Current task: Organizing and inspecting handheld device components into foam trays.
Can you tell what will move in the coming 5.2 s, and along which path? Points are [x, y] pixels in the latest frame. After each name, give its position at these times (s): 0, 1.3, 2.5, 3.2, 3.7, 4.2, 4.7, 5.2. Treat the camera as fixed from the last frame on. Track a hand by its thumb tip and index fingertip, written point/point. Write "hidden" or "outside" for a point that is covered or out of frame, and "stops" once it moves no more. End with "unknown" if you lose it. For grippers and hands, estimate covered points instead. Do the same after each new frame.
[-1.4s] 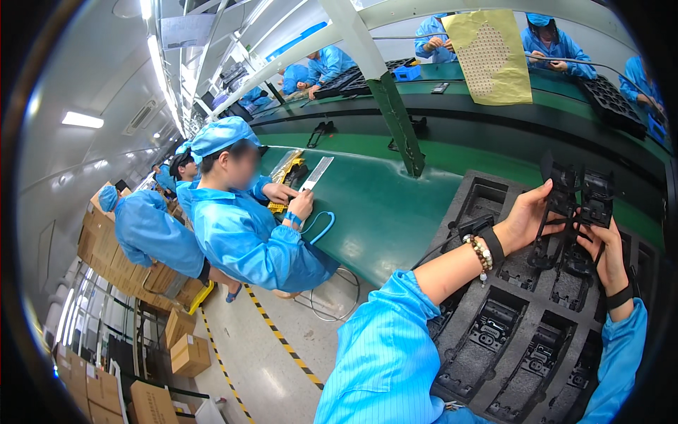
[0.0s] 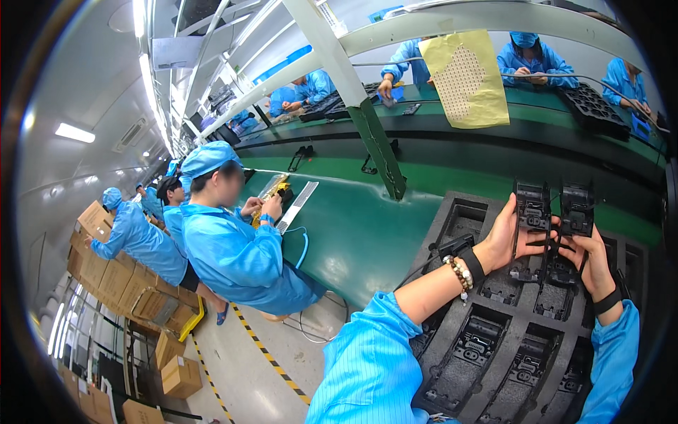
black plastic device frame: [531, 228] [529, 227] [528, 226] [525, 223] [522, 223] [536, 229] [551, 228] [557, 237]
black plastic device frame: [573, 228] hidden [571, 228] [568, 229] [572, 216] [579, 232] [579, 232] [589, 228]
left hand: [513, 189]/[551, 207] [512, 191]/[546, 204] [513, 192]/[547, 204] [508, 191]/[542, 202] [499, 191]/[530, 206] [512, 198]/[542, 213] [526, 199]/[557, 214] [560, 251]/[546, 211]

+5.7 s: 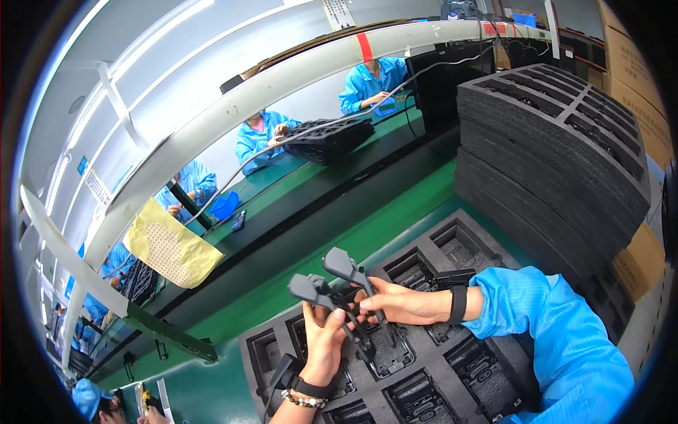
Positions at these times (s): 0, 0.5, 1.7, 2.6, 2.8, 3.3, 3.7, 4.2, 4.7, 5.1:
black plastic device frame: [328, 308] [301, 295] [329, 308] [263, 281] [268, 284] [235, 315] stops
black plastic device frame: [355, 280] [362, 259] [362, 259] [348, 219] [339, 239] stops
black plastic device frame: [339, 378] [339, 378] [339, 378] [339, 378] [339, 378] [339, 378] [317, 364] [280, 335] [300, 311] [298, 312]
black plastic device frame: [434, 323] [434, 323] [434, 323] [434, 323] [434, 323] [434, 323] [426, 319] [398, 299] [324, 295] [320, 299]
left hand: [337, 308]/[319, 287] [297, 298]/[306, 299] [306, 301]/[310, 277] [268, 260]/[253, 266] [266, 274]/[241, 267] [323, 362]/[297, 330] [308, 344]/[301, 331] [279, 312]/[269, 271] [318, 302]/[326, 276] [279, 291]/[318, 272]
right hand: [364, 297]/[351, 291] [377, 253]/[359, 261] [369, 278]/[352, 285] [348, 208]/[346, 214] [358, 211]/[362, 206] [441, 299]/[431, 258] [447, 279]/[424, 255] [425, 237]/[391, 195] [370, 275]/[349, 261] [371, 279]/[351, 263]

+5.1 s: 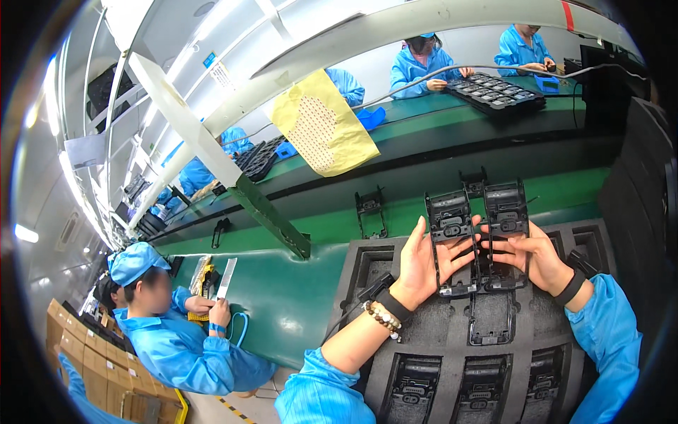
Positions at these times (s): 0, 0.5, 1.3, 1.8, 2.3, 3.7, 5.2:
black plastic device frame: [452, 238] [457, 240] [457, 240] [453, 241] [450, 246] [485, 247] [459, 227]
left hand: [422, 213]/[465, 211] [423, 215]/[467, 215] [424, 217]/[465, 216] [426, 216]/[465, 215] [428, 217]/[464, 213] [478, 261]/[442, 214] [439, 229]/[440, 224]
right hand: [512, 241]/[498, 217] [511, 243]/[498, 219] [514, 241]/[498, 219] [514, 238]/[499, 218] [515, 237]/[500, 221] [507, 242]/[483, 233] [513, 221]/[497, 227]

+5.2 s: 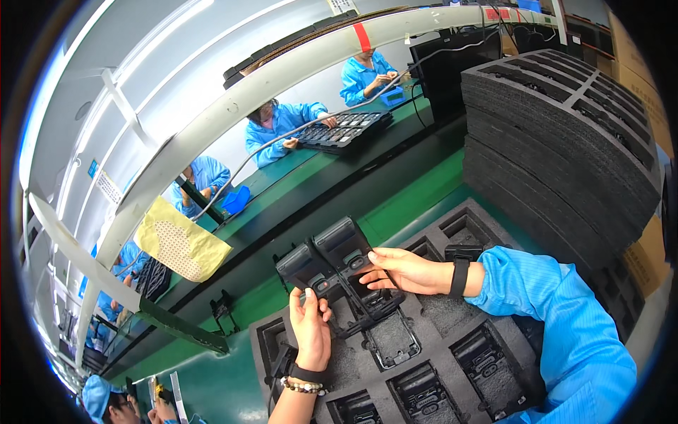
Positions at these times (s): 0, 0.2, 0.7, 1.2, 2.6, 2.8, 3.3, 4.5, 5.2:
black plastic device frame: [317, 284] [313, 287] [316, 286] [313, 284] [302, 284] [294, 286] [389, 202] stops
black plastic device frame: [355, 263] [352, 262] [372, 252] [352, 267] [333, 229] [317, 269] stops
black plastic device frame: [389, 333] [389, 333] [389, 333] [389, 333] [389, 333] [389, 333] [389, 333] [389, 333] [385, 315]
left hand: [308, 289]/[310, 283] [305, 291]/[306, 285] [300, 291]/[305, 275] [339, 311]/[301, 276] [302, 281]/[314, 279] [301, 282]/[301, 277] [314, 284]/[316, 272] [337, 329]/[334, 314] outside/[308, 407]
right hand: [372, 252]/[361, 263] [373, 250]/[364, 258] [377, 237]/[359, 261] [367, 312]/[347, 266] [336, 228]/[343, 220] [332, 301]/[330, 286] [409, 192]/[407, 196] [401, 315]/[383, 282] [391, 280]/[385, 276]

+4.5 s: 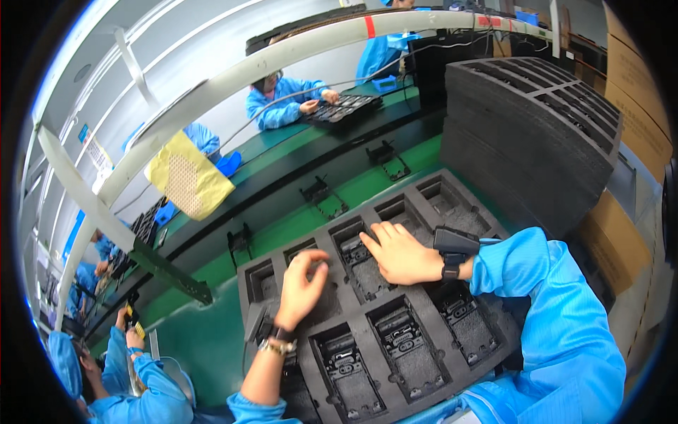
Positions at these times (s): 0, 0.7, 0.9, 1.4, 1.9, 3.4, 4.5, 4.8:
black plastic device frame: [363, 265] [367, 259] [359, 233] [377, 221] [386, 212] [367, 219] stops
black plastic device frame: [297, 390] [297, 390] [294, 386] [253, 255] [342, 248] [295, 237] [315, 251] [314, 251]
left hand: [322, 270]/[320, 257] [286, 386]/[289, 356] [279, 378]/[282, 353] [236, 276]/[240, 216] [313, 250]/[304, 209] [299, 246]/[288, 216] [312, 249]/[320, 229] [308, 247]/[319, 229]
right hand: [380, 264]/[365, 232] [371, 235]/[366, 231] [373, 227]/[364, 215] [382, 213]/[365, 194] [392, 212]/[377, 204] [380, 228]/[363, 213] stops

